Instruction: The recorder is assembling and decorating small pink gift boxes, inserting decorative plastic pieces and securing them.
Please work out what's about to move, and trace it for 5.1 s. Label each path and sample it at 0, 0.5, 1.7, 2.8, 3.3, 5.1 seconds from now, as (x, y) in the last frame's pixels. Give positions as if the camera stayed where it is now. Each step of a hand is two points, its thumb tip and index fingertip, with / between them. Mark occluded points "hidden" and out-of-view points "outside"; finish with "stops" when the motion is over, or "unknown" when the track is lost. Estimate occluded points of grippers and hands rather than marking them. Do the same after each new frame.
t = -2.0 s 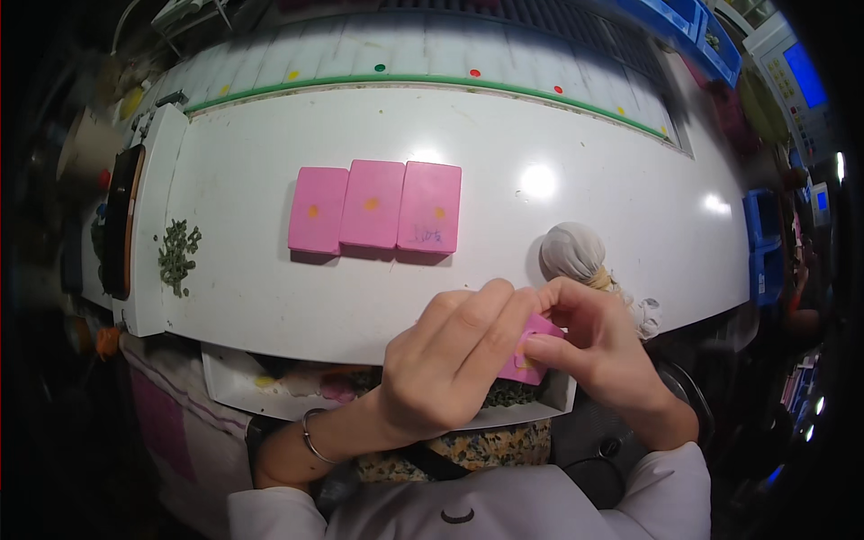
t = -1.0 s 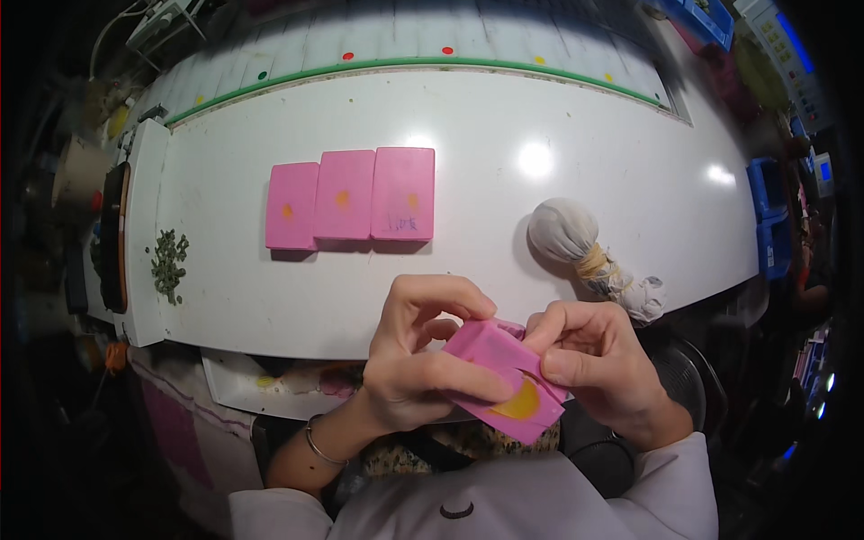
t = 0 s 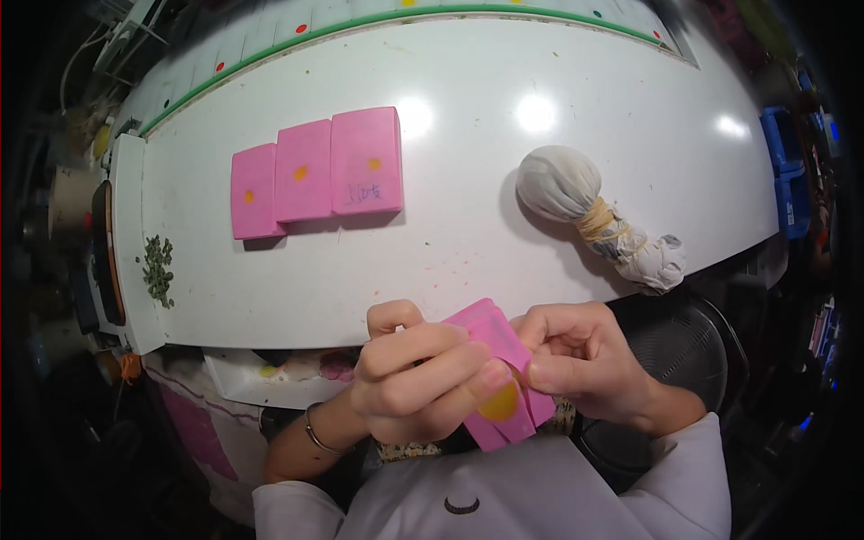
pink rubber mold with yellow patch: (497, 374) (495, 367) (493, 372) (494, 314) (424, 274) hidden
pink rubber mold with blue writing: (366, 162) (366, 162) (366, 162) (366, 162) (366, 162) (478, 204)
left hand: (490, 363)/(499, 367) (494, 365)/(503, 367) (495, 345)/(481, 311) (489, 347)/(474, 278) (347, 259)/(423, 206) (447, 207)/(480, 203)
right hand: (525, 372)/(516, 372) (512, 361)/(505, 365) (536, 352)/(534, 299) (506, 340)/(535, 275) (451, 275)/(458, 211) (447, 289)/(526, 142)

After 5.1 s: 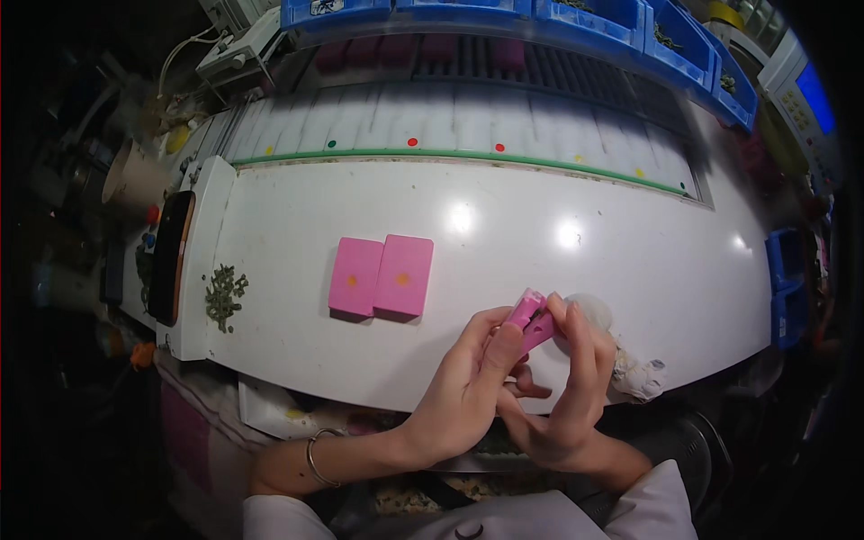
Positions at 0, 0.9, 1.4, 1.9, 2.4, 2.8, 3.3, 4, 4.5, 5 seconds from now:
pink rubber mold with blue writing: (527, 324) (532, 372) (529, 364) (533, 359) (541, 360) (542, 364) (501, 356) (505, 413) (502, 425) (501, 430)
green wax ring with stem: hidden hidden hidden hidden hidden hidden (493, 323) (524, 379) (523, 402) (529, 412)
left hand: (514, 328)/(526, 323) (527, 384)/(538, 346) (526, 367)/(537, 341) (522, 363)/(535, 338) (532, 370)/(540, 338) (535, 367)/(542, 333) (452, 288)/(519, 303) (492, 333)/(548, 387) (493, 356)/(538, 409) (500, 360)/(542, 410)
right hand: (497, 379)/(573, 301) (543, 404)/(559, 396) (542, 386)/(553, 372) (545, 394)/(558, 371) (552, 378)/(557, 349) (555, 398)/(564, 373) (508, 431)/(520, 421) (543, 365)/(545, 347) (526, 402)/(532, 395) (535, 405)/(539, 402)

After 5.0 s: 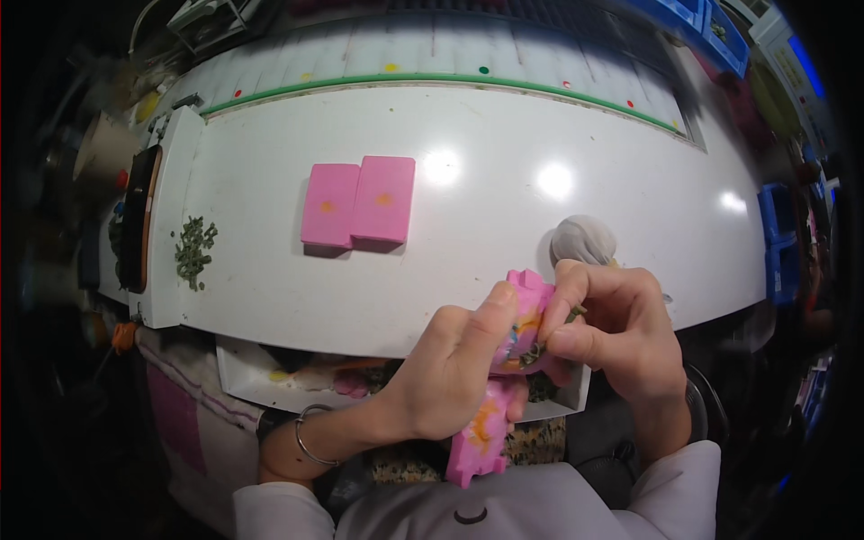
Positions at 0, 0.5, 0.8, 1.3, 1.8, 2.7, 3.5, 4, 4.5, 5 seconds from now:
pink rubber mold with blue writing: (502, 375) (480, 397) (512, 375) (509, 367) (496, 366) (493, 297) (503, 303) (504, 292) (491, 256) (509, 303)
white cloth powder pouch: (586, 244) (586, 244) (586, 244) (586, 244) (586, 244) (586, 244) (524, 249) (543, 256) (516, 309) (564, 262)
green wax ring with stem: (539, 347) (579, 315) (516, 324) (513, 325) (520, 337) hidden hidden hidden hidden hidden
left hand: (499, 286)/(548, 349) (476, 287)/(532, 297) (538, 348)/(536, 319) (527, 342)/(527, 328) (527, 357)/(533, 338) (375, 200)/(467, 215) (459, 222)/(525, 262) (453, 218)/(523, 260) (456, 191)/(516, 203) (452, 232)/(512, 255)
right hand: (546, 337)/(548, 334) (610, 287)/(559, 289) (540, 333)/(537, 280) (552, 346)/(558, 318) (570, 342)/(579, 400) (572, 308)/(549, 291) (555, 310)/(539, 249) (578, 329)/(553, 252) (553, 356)/(518, 308) (539, 349)/(540, 300)

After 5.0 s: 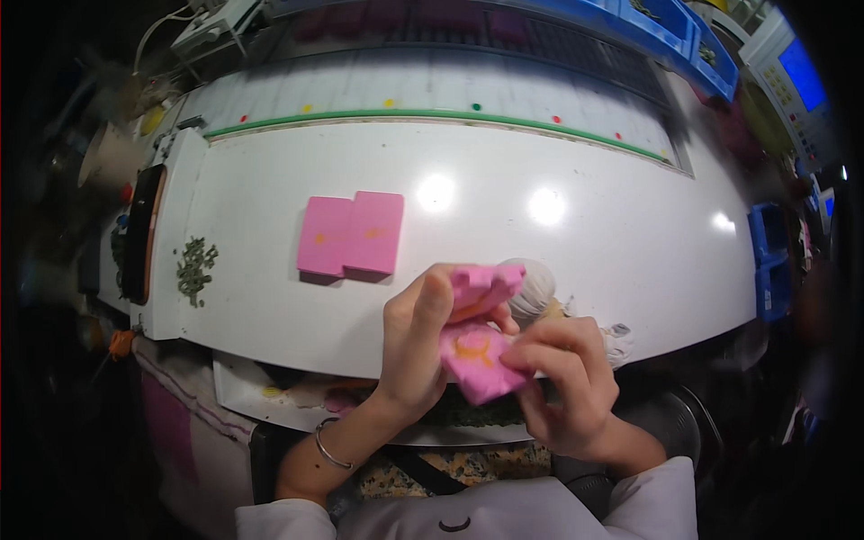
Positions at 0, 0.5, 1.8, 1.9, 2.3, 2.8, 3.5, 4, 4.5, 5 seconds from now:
pink rubber mold with blue writing: (481, 333) (510, 333) (209, 63) (215, 72) (215, 72) hidden hidden hidden hidden hidden
pink rubber mold with yellow dot: (374, 232) (374, 232) (369, 228) (389, 222) (479, 268) (505, 309) (458, 357) (448, 362) stops
green wax ring with stem: hidden hidden hidden hidden hidden (500, 292) (474, 330) (469, 342) (473, 342) (504, 344)
left hand: (431, 268)/(491, 287) (522, 368)/(508, 295) (237, 69)/(219, 68) (321, 103)/(314, 103) (484, 278)/(494, 270) (475, 284)/(517, 279) (437, 279)/(504, 337) (440, 283)/(490, 354) (450, 277)/(502, 343) (440, 273)/(500, 334)
right hand: (515, 373)/(514, 329) (526, 351)/(543, 314) (392, 290)/(409, 189) (397, 282)/(431, 172) (461, 340)/(529, 243) (529, 357)/(533, 338) (526, 285)/(506, 282) (480, 331)/(488, 329) (492, 329)/(501, 324) (539, 315)/(512, 323)

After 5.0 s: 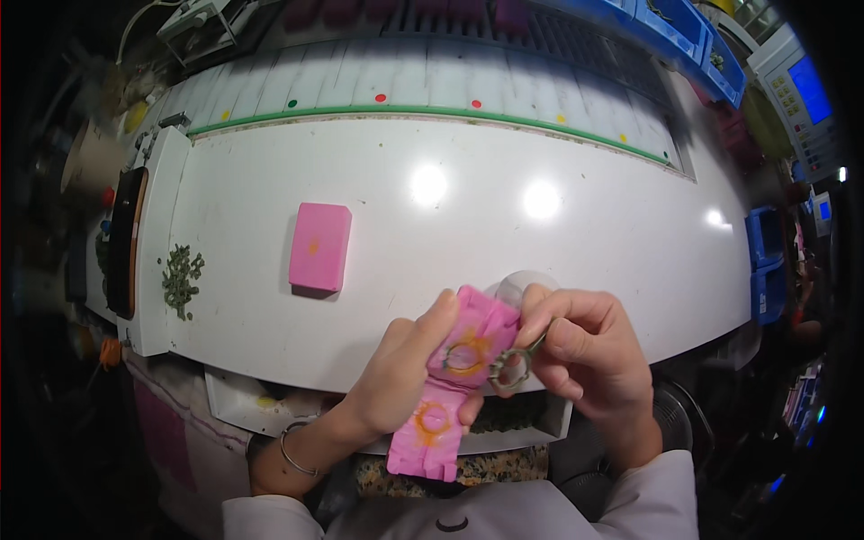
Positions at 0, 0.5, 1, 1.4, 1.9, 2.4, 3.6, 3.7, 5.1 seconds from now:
pink rubber mold with yellow dot: (451, 385) (453, 415) (448, 414) (457, 391) (441, 368) (434, 350) (459, 320) (449, 324) (442, 342)
white cloth powder pouch: (527, 290) (527, 290) (527, 290) (527, 290) (527, 290) (536, 296) (472, 363) (488, 351) (500, 322)
green wax ring with stem: (512, 369) (454, 357) (462, 365) (505, 332) hidden hidden hidden hidden hidden
left hand: (440, 288)/(502, 348) (477, 375)/(479, 357) (477, 379)/(477, 364) (494, 349)/(488, 322) (342, 256)/(445, 277) (395, 270)/(470, 300) (424, 265)/(467, 302) (426, 266)/(475, 281) (452, 366)/(444, 304)
right hand: (548, 339)/(520, 346) (500, 373)/(506, 336) (509, 378)/(522, 422) (546, 336)/(538, 337) (502, 399)/(469, 392) (563, 368)/(536, 309) (528, 416)/(464, 371) (532, 416)/(468, 372) (455, 361)/(470, 325)

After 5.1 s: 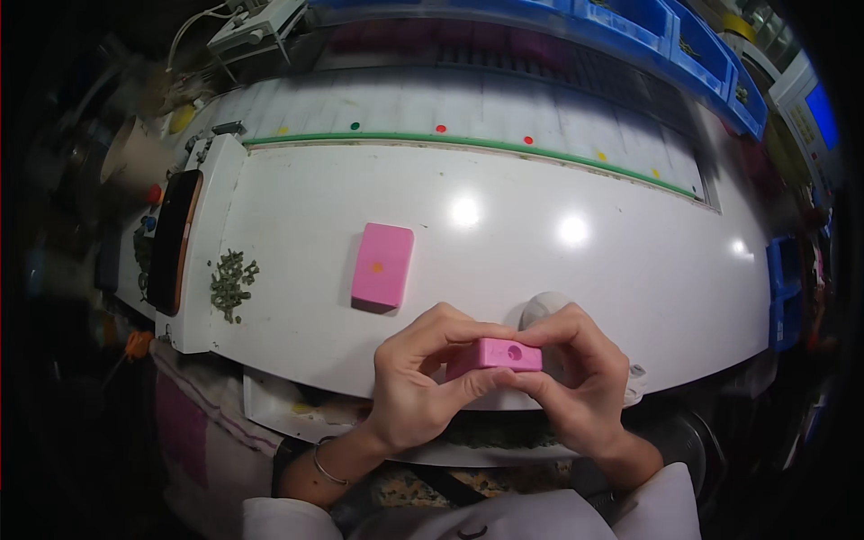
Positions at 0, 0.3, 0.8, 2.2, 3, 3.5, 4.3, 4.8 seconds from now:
pink rubber mold with yellow dot: (497, 358) (424, 329) (261, 82) hidden hidden hidden hidden hidden
pink rubber mold with yellow dot: (382, 265) (382, 265) (380, 276) (500, 343) (487, 377) (488, 372) (494, 399) (493, 418)
green wax ring with stem: hidden hidden hidden (489, 332) (499, 353) (502, 355) (496, 352) (505, 382)
left hand: (505, 379)/(502, 324) (385, 291)/(447, 335) (270, 97)/(253, 93) (469, 309)/(507, 303) (469, 308)/(522, 361) (473, 300)/(524, 356) (521, 366)/(522, 356) (519, 392)/(522, 381)
right hand: (506, 375)/(522, 343) (443, 333)/(453, 286) (403, 337)/(395, 244) (524, 396)/(532, 390) (546, 310)/(534, 307) (529, 328)/(530, 332) (539, 370)/(544, 337) (547, 385)/(544, 418)

